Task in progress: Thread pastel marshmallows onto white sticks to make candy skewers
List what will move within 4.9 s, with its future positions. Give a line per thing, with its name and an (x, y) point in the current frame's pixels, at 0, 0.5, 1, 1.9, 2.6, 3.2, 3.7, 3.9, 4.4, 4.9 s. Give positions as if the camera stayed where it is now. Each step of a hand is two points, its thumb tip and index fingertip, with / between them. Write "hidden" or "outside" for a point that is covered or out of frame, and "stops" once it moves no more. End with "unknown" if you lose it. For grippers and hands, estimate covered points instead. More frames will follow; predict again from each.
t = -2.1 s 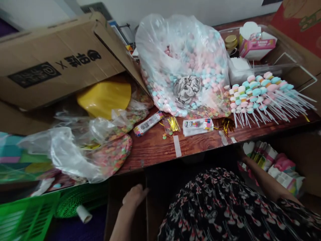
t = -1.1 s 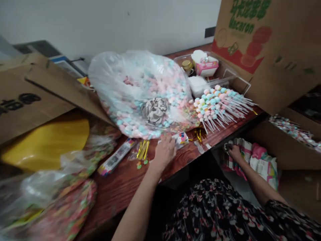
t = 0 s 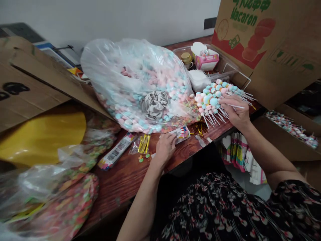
pastel marshmallow skewer: (227, 104) (193, 141) (193, 126) (192, 132) (185, 129) (180, 129) (175, 133) (178, 130) (177, 129) (179, 134)
clear printed candy wrapper: (179, 135) (181, 134) (179, 134) (178, 135) (180, 136) (179, 141) (177, 144) (178, 141) (178, 141) (178, 150)
left hand: (176, 138)/(177, 137) (173, 137)/(175, 137) (173, 135)/(176, 136) (173, 137)/(176, 137) (176, 139)/(179, 133) (185, 146)/(184, 137) (184, 144)/(183, 136) (180, 142)/(177, 133) (177, 146)/(173, 131) (184, 153)/(179, 151)
right hand: (223, 105)/(218, 104) (195, 140)/(195, 143) (204, 124)/(200, 124) (200, 139)/(195, 137) (195, 126)/(192, 126) (184, 123)/(184, 125) (178, 125)/(181, 128) (180, 123)/(183, 127) (181, 121)/(185, 126) (183, 128)/(184, 131)

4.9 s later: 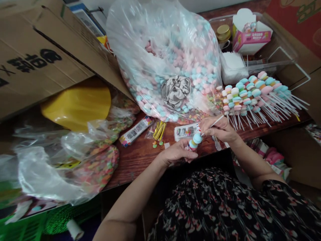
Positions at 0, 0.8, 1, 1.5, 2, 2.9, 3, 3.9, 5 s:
pastel marshmallow skewer: (198, 138) (196, 133) (196, 134) (198, 132) (193, 140) (196, 144) (192, 144) stops
clear printed candy wrapper: (191, 146) (187, 139) (189, 142) (185, 141) (181, 142) (187, 146) (188, 147) (186, 147) (190, 148)
left hand: (198, 158)/(193, 152) (193, 141)/(190, 140) (200, 147)/(197, 142) (193, 144)/(189, 140) (191, 147)/(186, 143) (195, 150)/(191, 147) (196, 151)/(193, 147) (199, 149)/(197, 148) (199, 151)/(197, 138)
right hand: (205, 133)/(204, 135) (205, 127)/(204, 131) (203, 132)/(202, 135) (206, 125)/(205, 129) (205, 139)/(202, 140) (204, 142)/(202, 144) (201, 143)/(198, 145) (194, 144)/(193, 147) (196, 135)/(195, 139)

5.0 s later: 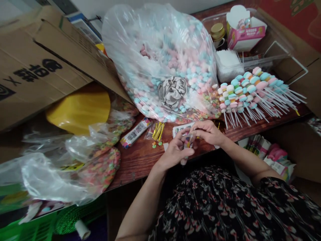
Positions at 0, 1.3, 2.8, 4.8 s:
pastel marshmallow skewer: (188, 143) (183, 141) (181, 144) (136, 190)
clear printed candy wrapper: (187, 147) (182, 142) (180, 146) (140, 187)
left hand: (195, 149)/(194, 136) (188, 144)/(189, 143) (183, 144)/(187, 145) (146, 186)/(148, 182)
right hand: (191, 134)/(191, 137) (193, 137)/(194, 139) (185, 143)/(188, 144) (161, 185)/(156, 184)

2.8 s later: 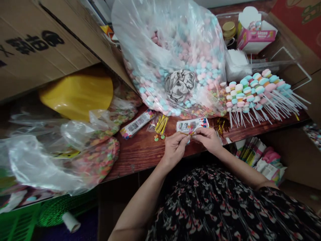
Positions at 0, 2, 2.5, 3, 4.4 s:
pastel marshmallow skewer: (187, 138) (138, 181) hidden hidden hidden
clear printed candy wrapper: (186, 139) (142, 179) hidden hidden hidden
left hand: (190, 137)/(193, 139) (149, 178)/(151, 174) unknown
right hand: (191, 137)/(193, 139) (165, 178)/(159, 176) (183, 160)/(180, 162) (218, 127)/(213, 125) (291, 94)/(288, 97)

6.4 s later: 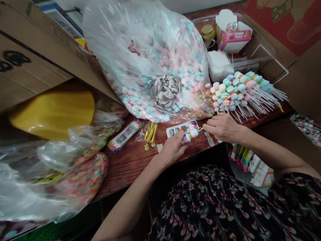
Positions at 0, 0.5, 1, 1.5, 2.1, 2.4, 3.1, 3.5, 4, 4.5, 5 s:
pastel marshmallow skewer: (194, 134) (192, 140) (188, 144) (182, 144) (177, 146) (164, 141) (170, 164) (174, 175) (182, 155) (187, 152) (190, 146)
clear printed candy wrapper: (185, 139) (185, 142) (186, 145) (180, 145) (178, 147) (176, 152) (172, 165) (175, 174) (180, 165) (184, 157) (188, 150)
left hand: (189, 144)/(187, 139) (195, 149)/(188, 142) (199, 151)/(190, 146) (183, 149)/(181, 145) (181, 139)/(185, 141) (166, 133)/(173, 134) (179, 148)/(180, 149) (186, 166)/(185, 165) (185, 153)/(185, 159) (190, 153)/(191, 157) (194, 146)/(193, 145)
right hand: (208, 129)/(206, 129) (208, 136)/(206, 138) (195, 147)/(197, 145) (198, 141)/(197, 142) (185, 135)/(180, 139) (176, 136)/(172, 122) (181, 142)/(174, 143) (192, 153)/(183, 160) (189, 151)/(184, 148) (213, 139)/(211, 140) (221, 134)/(220, 136)

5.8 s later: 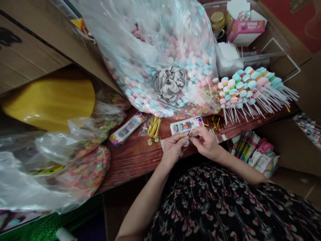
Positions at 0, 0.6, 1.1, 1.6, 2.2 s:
pastel marshmallow skewer: (186, 141) (185, 160) (186, 169) (179, 158) (168, 155)
clear printed candy wrapper: (185, 143) (183, 160) (181, 168) (177, 159) (165, 148)
gold twist tie: (191, 134) (193, 148) hidden hidden hidden
left hand: (189, 138)/(189, 138) (198, 155)/(193, 159) (197, 176)/(194, 174) (186, 165)/(177, 163) (165, 151)/(152, 134)
right hand: (194, 139)/(193, 137) (200, 156)/(200, 157) (200, 171)/(198, 168) (186, 160)/(188, 158) (174, 156)/(173, 159)

